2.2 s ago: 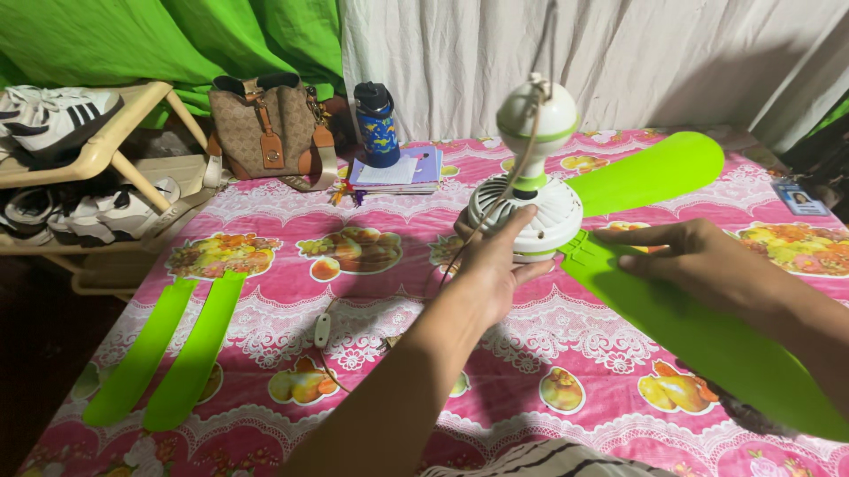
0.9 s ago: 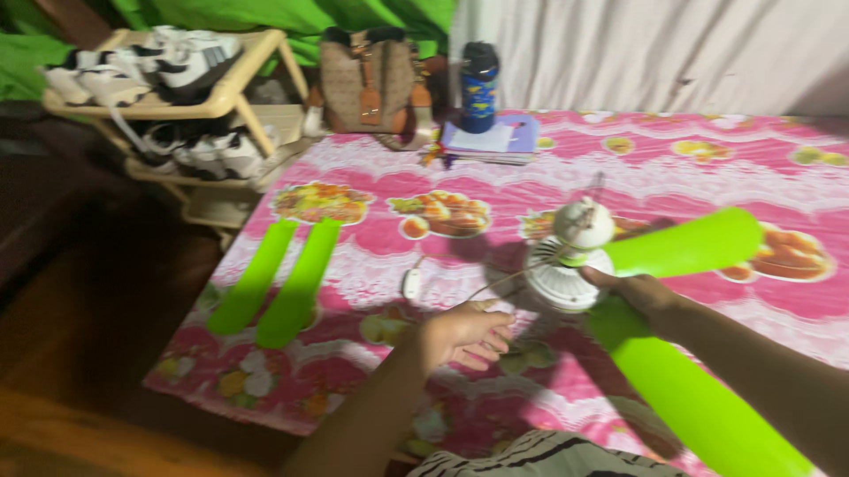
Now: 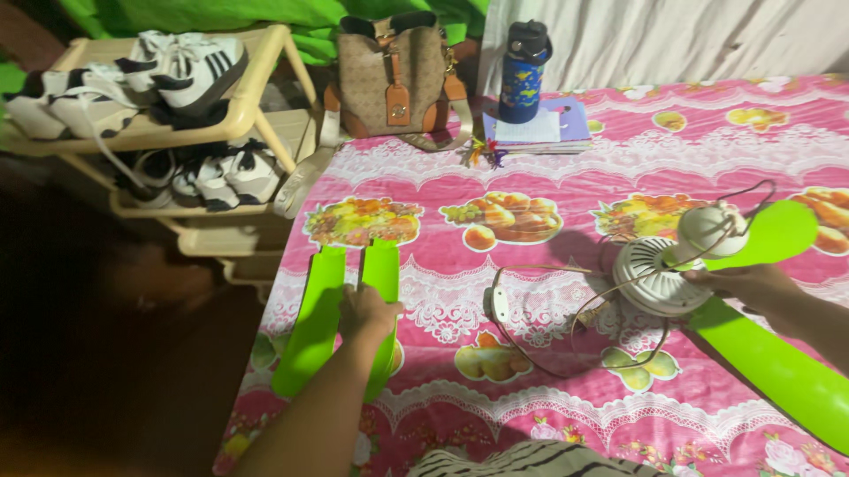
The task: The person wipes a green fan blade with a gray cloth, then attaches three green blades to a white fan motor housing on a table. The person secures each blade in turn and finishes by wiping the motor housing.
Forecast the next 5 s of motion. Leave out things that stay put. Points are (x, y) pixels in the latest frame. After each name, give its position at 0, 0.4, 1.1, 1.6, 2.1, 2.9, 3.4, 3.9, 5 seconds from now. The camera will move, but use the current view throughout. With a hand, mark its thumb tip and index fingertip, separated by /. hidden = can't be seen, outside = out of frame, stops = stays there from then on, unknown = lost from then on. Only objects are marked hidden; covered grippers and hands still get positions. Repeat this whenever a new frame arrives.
white fan motor housing: (666, 273) (653, 268) (653, 268) (653, 268) (656, 272) (721, 272) (794, 206) (845, 198) (848, 216)
green fan blade: (379, 311) (374, 310) (685, 344) outside outside outside outside outside outside
left hand: (404, 306)/(367, 292) (398, 307)/(363, 291) (667, 315)/(654, 315) (651, 332)/(613, 312) (653, 277)/(604, 235) (720, 264)/(659, 254) (768, 195)/(713, 205) (820, 181)/(757, 185) (815, 200)/(759, 209)
right hand: (692, 281)/(695, 287) (720, 282)/(718, 277) (673, 303)/(623, 334) (842, 391)/(826, 366) outside outside/(831, 341) outside outside outside

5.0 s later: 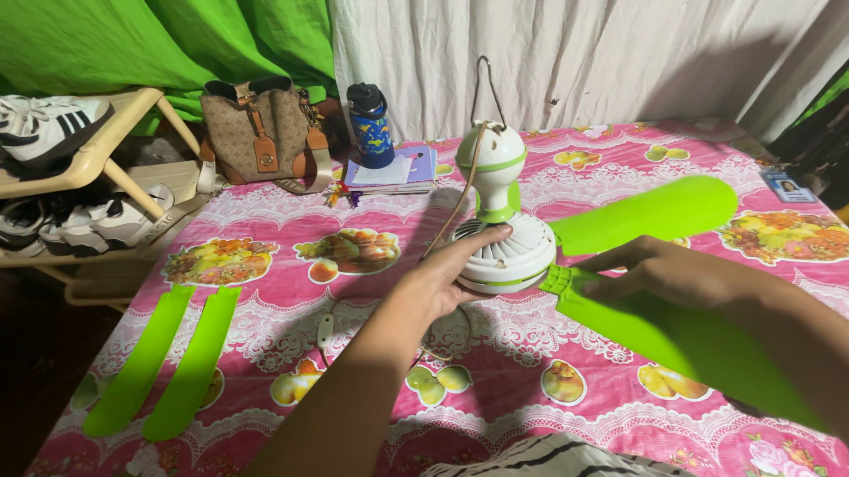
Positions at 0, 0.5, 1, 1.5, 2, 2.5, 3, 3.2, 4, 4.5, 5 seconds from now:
white fan motor housing: (504, 245) (504, 243) (515, 244) (518, 238) (511, 238) (509, 243) (527, 260) (517, 283) (502, 308) (505, 299) (505, 299)
green fan blade: (683, 344) (675, 347) (670, 354) (658, 352) (658, 343) (670, 332) (674, 379) (646, 392) (612, 388) (640, 388) (640, 388)
green fan blade: (195, 363) (195, 363) (195, 363) (195, 363) (195, 363) (195, 363) (195, 363) (195, 363) (195, 363) (213, 357) (220, 344)
left hand: (503, 234)/(500, 243) (506, 231)/(500, 238) (521, 233)/(509, 229) (528, 227)/(483, 221) (521, 229)/(475, 227) (518, 231)/(469, 239) (536, 253)/(477, 248) (514, 287)/(469, 277) (308, 373)/(315, 360) (239, 346)/(223, 329) (256, 330)/(220, 287)
right hand: (581, 283)/(574, 280) (580, 284)/(582, 273) (578, 280)/(582, 271) (578, 275)/(579, 265) (570, 274)/(571, 274) (572, 274)/(575, 269) (554, 248)/(537, 275) (545, 275)/(526, 299) (536, 305)/(544, 321) (596, 306)/(604, 309) (479, 356)/(474, 351)

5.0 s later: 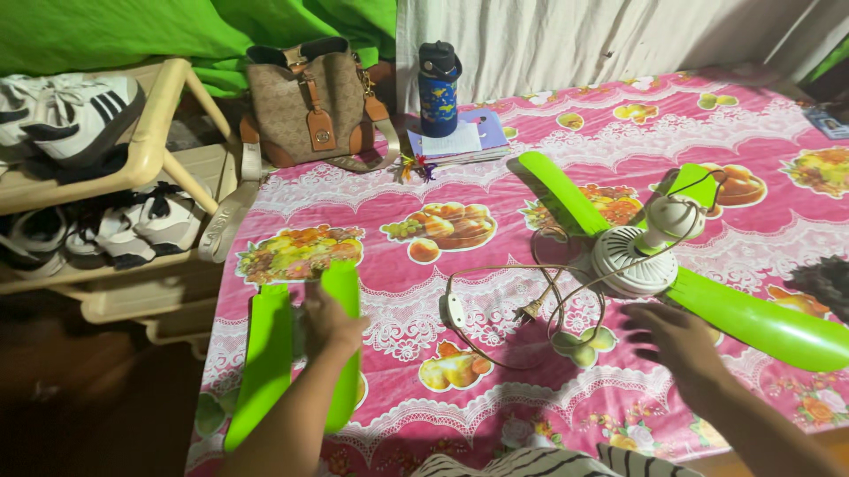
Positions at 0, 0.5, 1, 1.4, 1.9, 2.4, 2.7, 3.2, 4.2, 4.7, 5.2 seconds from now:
white fan motor housing: (637, 257) (637, 257) (637, 257) (628, 255) (627, 263) (644, 275) (641, 271) (650, 215) (682, 167) (691, 158) (692, 158)
green fan blade: (763, 325) (763, 325) (763, 325) (726, 318) (719, 329) (765, 286) (763, 284) (803, 180) outside outside outside
green fan blade: (340, 342) (662, 283) outside outside outside outside outside outside outside outside outside
left hand: (367, 321)/(316, 282) (620, 262)/(588, 227) (617, 315)/(601, 302) (608, 282)/(573, 227) (628, 285)/(585, 263) (664, 271)/(563, 248) (655, 269)/(592, 267) (661, 204)/(626, 213) (700, 148)/(660, 166) (720, 143)/(655, 173) (719, 145)/(651, 178)
right hand: (640, 313)/(623, 309) (602, 239)/(561, 241) (802, 304)/(765, 272) outside/(819, 284) (841, 288)/(807, 280) (822, 306)/(798, 296) (837, 306)/(811, 296) (822, 272)/(787, 256) (836, 214)/(794, 187) (826, 209)/(788, 182) (805, 210)/(775, 185)

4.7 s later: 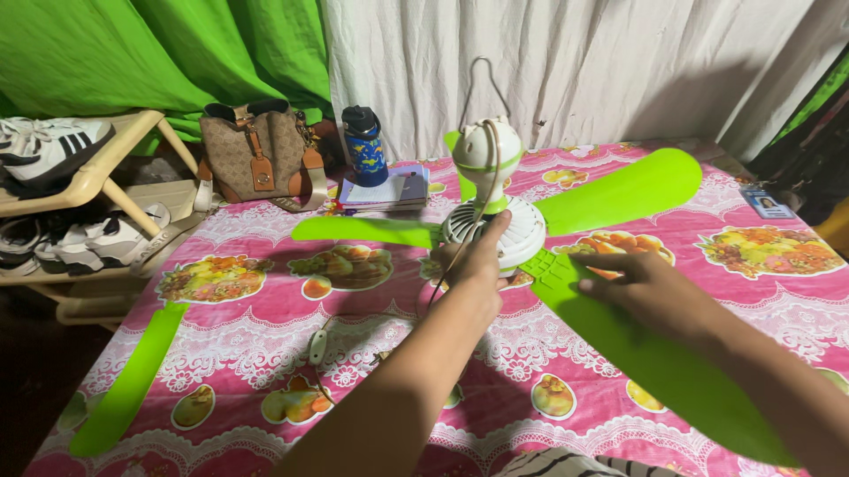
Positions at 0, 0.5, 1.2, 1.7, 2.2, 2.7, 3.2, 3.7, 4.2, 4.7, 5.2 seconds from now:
white fan motor housing: (495, 227) (495, 227) (500, 240) (497, 245) (521, 261) (520, 310) (515, 315) (524, 309) stops
green fan blade: (621, 192) (613, 189) (624, 199) (618, 205) (635, 235) (626, 273) (608, 265) (600, 273) stops
green fan blade: (657, 358) (647, 358) (650, 364) (647, 370) (654, 395) (619, 408) (602, 394) (614, 402) (532, 372) stops
green fan blade: (130, 379) (130, 379) (130, 379) (130, 379) (130, 379) (130, 379) (130, 379) (130, 379) (162, 346) (175, 367) (251, 306)
left hand: (508, 216)/(479, 237) (508, 218)/(472, 241) (515, 232)/(492, 243) (511, 235)/(473, 255) (534, 255)/(472, 270) (476, 336)/(454, 337) (409, 271)/(440, 269) (407, 302)/(433, 330) (220, 346)/(193, 339) (204, 363)/(166, 328) (325, 278)/(323, 272)
right hand: (577, 285)/(570, 257) (574, 285)/(570, 259) (576, 287)/(567, 265) (568, 291)/(566, 271) (551, 261)/(535, 297) (534, 311)/(529, 339) (531, 319)/(532, 339) (545, 315)/(562, 313) (486, 383)/(487, 377) (382, 332)/(380, 329) (361, 284)/(358, 294)

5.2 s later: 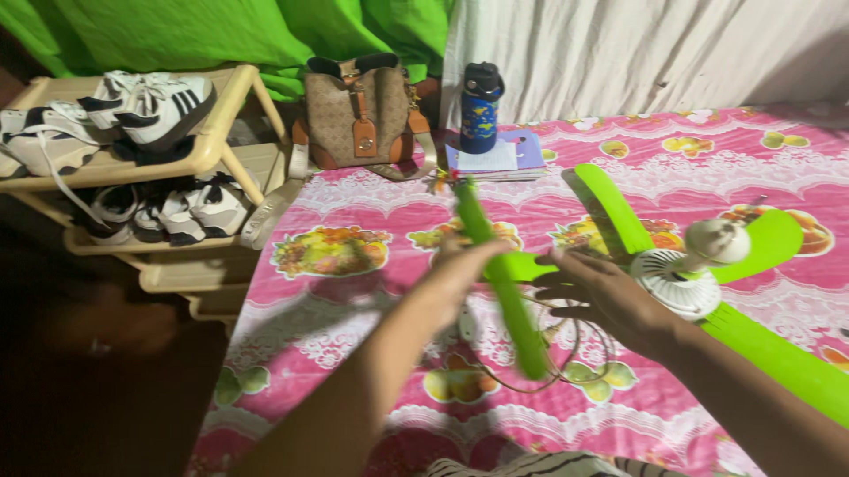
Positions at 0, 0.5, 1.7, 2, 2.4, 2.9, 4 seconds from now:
white fan motor housing: (678, 281) (678, 281) (633, 285) (622, 289) (625, 287) (623, 272) (736, 185)
green fan blade: (764, 244) (764, 244) (684, 215) (669, 212) (675, 215) (674, 211) (759, 122)
green fan blade: (783, 364) (783, 364) (807, 320) (796, 308) (814, 315) (816, 301) outside
green fan blade: (501, 281) outside outside outside outside outside outside
left hand: (512, 248)/(484, 241) (663, 351)/(641, 337) (656, 289)/(605, 260) (645, 297)/(601, 264) (640, 309)/(607, 325) (612, 276)/(609, 285) (727, 190)/(724, 193)
right hand: (564, 256)/(538, 265) (749, 357)/(741, 331) (829, 357)/(813, 353) (837, 357)/(825, 366) (829, 367)/(818, 370) (838, 354)/(807, 343) outside

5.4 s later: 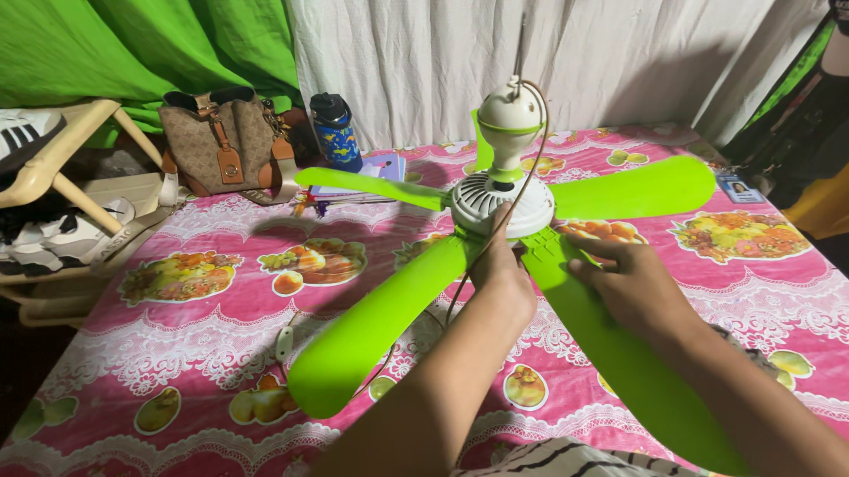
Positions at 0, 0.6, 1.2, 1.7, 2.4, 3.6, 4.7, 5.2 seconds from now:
white fan motor housing: (503, 201) (503, 205) (499, 209) (526, 234) (510, 269) (507, 273) (532, 247) (512, 278)
green fan blade: (482, 139) (486, 159) (483, 167) (514, 161) (524, 194) (519, 200) (513, 172) (510, 202)
green fan blade: (634, 191) (638, 197) (636, 198) (661, 235) (634, 256) (614, 281) (632, 206) (619, 265)
green fan blade: (634, 358) (629, 357) (624, 357) (638, 380) (597, 385) (574, 391) (643, 345) (597, 387)
left hand: (507, 204)/(497, 210) (504, 210)/(497, 219) (502, 218)/(494, 226) (524, 249)/(536, 251) (447, 318)/(464, 340) (422, 370)/(422, 376) (316, 341)/(308, 330) (355, 318)/(350, 313)
right hand: (575, 271)/(570, 241) (560, 264)/(560, 238) (556, 267)/(551, 236) (571, 227)/(532, 272) (535, 275)/(518, 294) (516, 322)/(559, 300) (525, 285)/(540, 236) (497, 315)/(523, 275)

